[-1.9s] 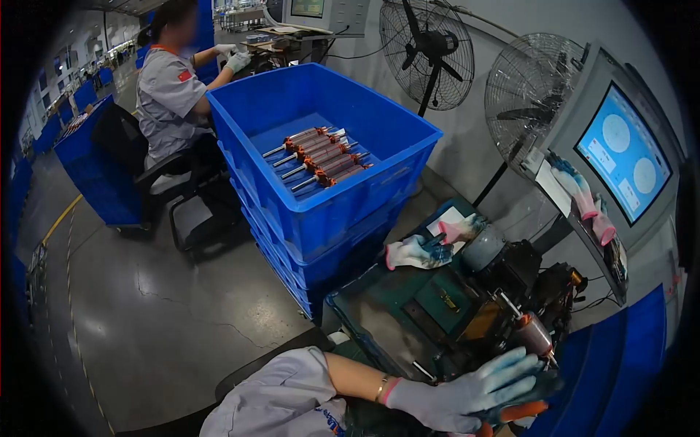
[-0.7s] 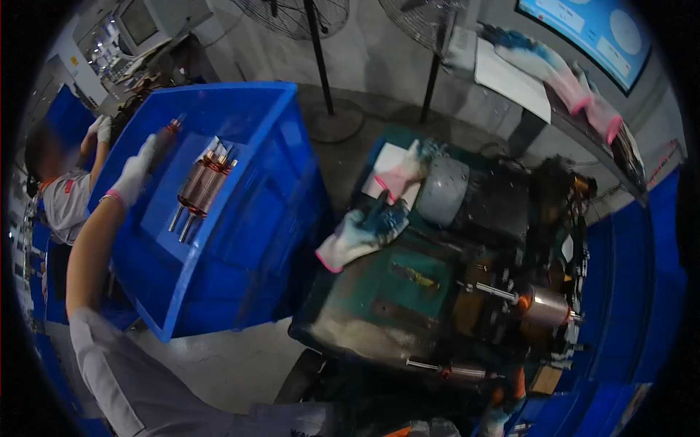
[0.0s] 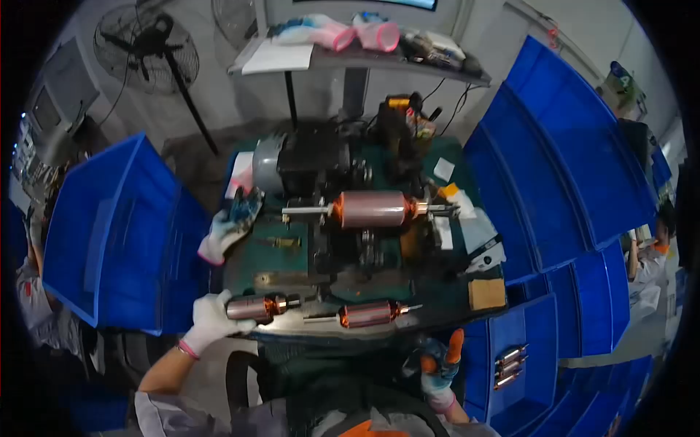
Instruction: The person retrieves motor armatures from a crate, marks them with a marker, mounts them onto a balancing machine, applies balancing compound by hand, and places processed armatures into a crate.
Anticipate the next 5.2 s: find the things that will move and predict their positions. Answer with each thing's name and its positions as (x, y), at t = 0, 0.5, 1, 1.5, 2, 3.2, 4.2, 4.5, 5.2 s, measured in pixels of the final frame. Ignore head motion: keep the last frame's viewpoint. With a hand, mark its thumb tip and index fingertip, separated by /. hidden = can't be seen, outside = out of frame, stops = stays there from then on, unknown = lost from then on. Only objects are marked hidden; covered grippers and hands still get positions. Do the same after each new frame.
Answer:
lump of blue balancing putty: hidden hidden hidden (356, 341) (351, 342) hidden hidden (327, 303) (362, 210)
left hand: (255, 326)/(237, 299) (331, 377)/(331, 340) (371, 356)/(373, 327) (361, 345)/(369, 335) (351, 332)/(353, 335) (370, 277)/(352, 239) (370, 284)/(351, 243) (321, 299)/(353, 300) (373, 224)/(362, 190)
right hand: (421, 364)/(443, 334) (340, 392)/(346, 335) (363, 346)/(372, 323) (380, 339)/(372, 326) (359, 344)/(353, 317) (338, 194)/(331, 179) (333, 210)/(322, 165) (342, 270)/(323, 246) (414, 224)/(421, 199)

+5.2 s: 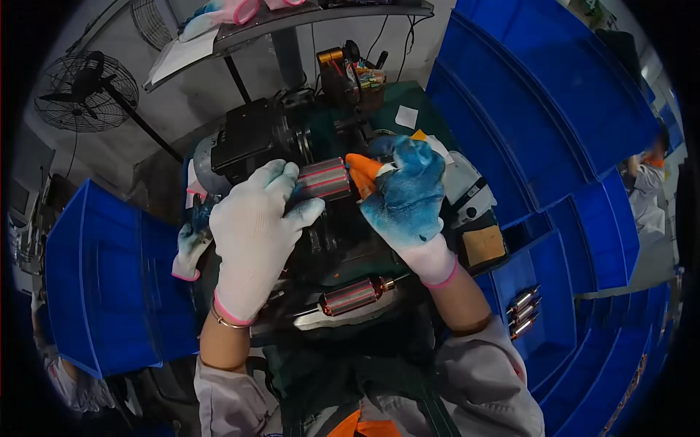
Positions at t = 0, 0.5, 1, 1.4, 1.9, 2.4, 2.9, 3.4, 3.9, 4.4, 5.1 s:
white marker pen: hidden hidden hidden (513, 226) (282, 349) (281, 342) (419, 312) (463, 219) stops
lump of blue balancing putty: (295, 192) (300, 202) (288, 217) (262, 288) (250, 331) (249, 330) (282, 330) (337, 326) hidden hidden (329, 345)
left hand: (313, 205)/(290, 169) (312, 207)/(293, 174) (301, 224)/(287, 200) (273, 327)/(250, 303) (257, 332)/(244, 320) (256, 333)/(243, 319) (234, 337)/(236, 330) (367, 358)/(365, 310) (367, 345)/(341, 292) (287, 326)/(352, 315) (331, 341)/(344, 317)
right hand: (366, 192)/(365, 161) (378, 191)/(374, 165) (411, 205)/(416, 169) (460, 232)/(475, 216) (282, 339)/(266, 328) (283, 333)/(272, 319) (383, 308)/(378, 285) (410, 329)/(417, 281) (354, 389)/(366, 325) (334, 354)/(317, 332) (338, 334)/(330, 320)

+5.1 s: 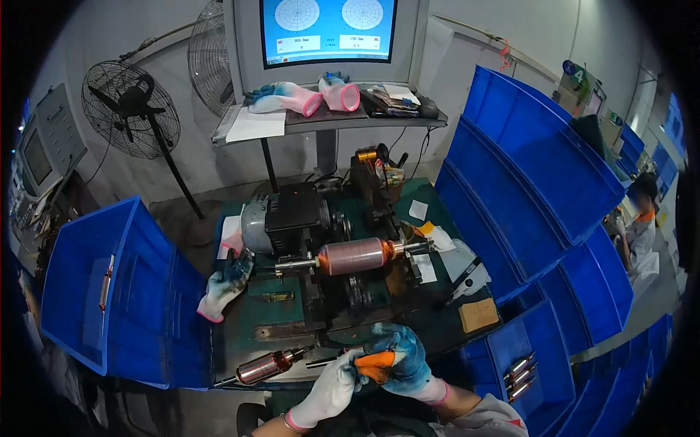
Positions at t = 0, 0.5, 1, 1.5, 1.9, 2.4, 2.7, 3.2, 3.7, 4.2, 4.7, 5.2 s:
lump of blue balancing putty: (358, 376) (368, 381) (347, 347) (342, 250) (349, 255) hidden hidden hidden (376, 341) hidden hidden hidden
left hand: (362, 370)/(368, 358) (371, 369)/(379, 375) (353, 357)/(350, 333) (360, 269)/(342, 244) (357, 256)/(340, 234) (355, 273)/(353, 251) (353, 273)/(354, 251) (357, 271)/(353, 254) (389, 342)/(384, 344) (356, 347)/(346, 311) (359, 338)/(343, 309) (344, 354)/(321, 312)
right hand: (365, 368)/(363, 353) (391, 367)/(381, 355) (419, 325)/(411, 324) (423, 303)/(430, 293) (406, 264)/(418, 244) (388, 270)/(394, 257) (398, 274)/(402, 260) (392, 288)/(396, 259) (399, 342)/(387, 319) (346, 281)/(339, 270) (324, 258)/(313, 247) (326, 247)/(323, 202)

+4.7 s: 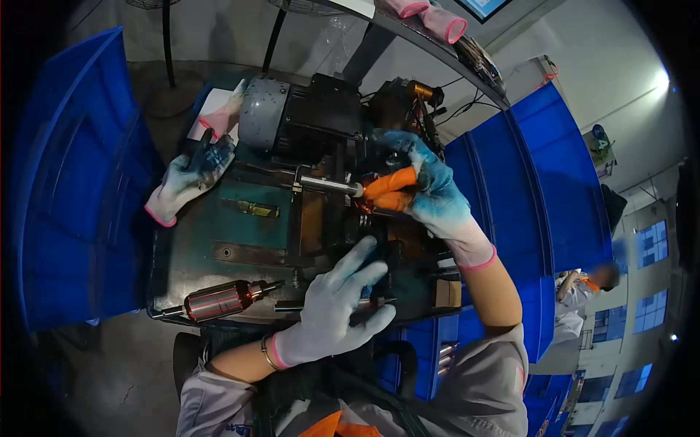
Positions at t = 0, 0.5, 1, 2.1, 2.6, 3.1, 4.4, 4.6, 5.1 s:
lump of blue balancing putty: hidden hidden hidden (379, 349) (388, 330) (392, 321) hidden hidden (376, 363)
left hand: (386, 306)/(381, 266) (384, 331)/(394, 280) (353, 331)/(366, 323) (391, 345)/(377, 301) (393, 337)/(380, 307) (386, 320)/(390, 320) (431, 375)/(422, 298) (444, 385)/(458, 325) (397, 371)/(387, 360)
right hand: (386, 196)/(377, 175) (417, 189)/(426, 127) (352, 390)/(342, 377) (387, 353)/(391, 314) (398, 344)/(410, 315) (393, 329)/(413, 316) (376, 392)/(418, 344) (422, 362)/(469, 308) (460, 339)/(473, 284)

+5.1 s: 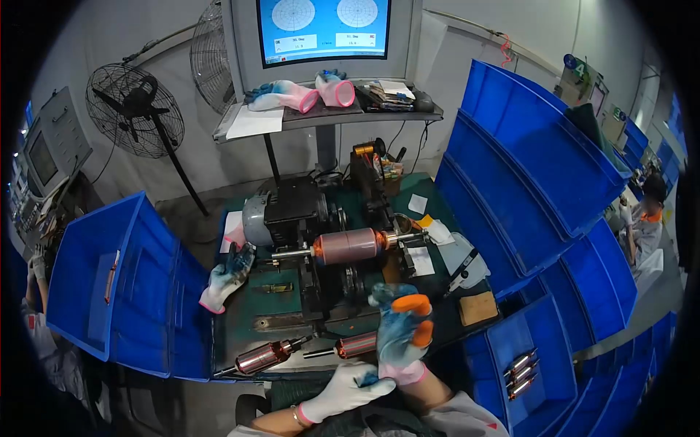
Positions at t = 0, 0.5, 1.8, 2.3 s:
lump of blue balancing putty: (369, 379) (343, 353) (352, 271) (337, 246)
left hand: (390, 384)/(383, 376) (346, 358)/(354, 349) (344, 269)/(348, 248) (350, 258)/(340, 231)
right hand: (401, 338)/(394, 287) (347, 374)/(341, 333) (407, 246)/(408, 236) (397, 250)/(389, 235)

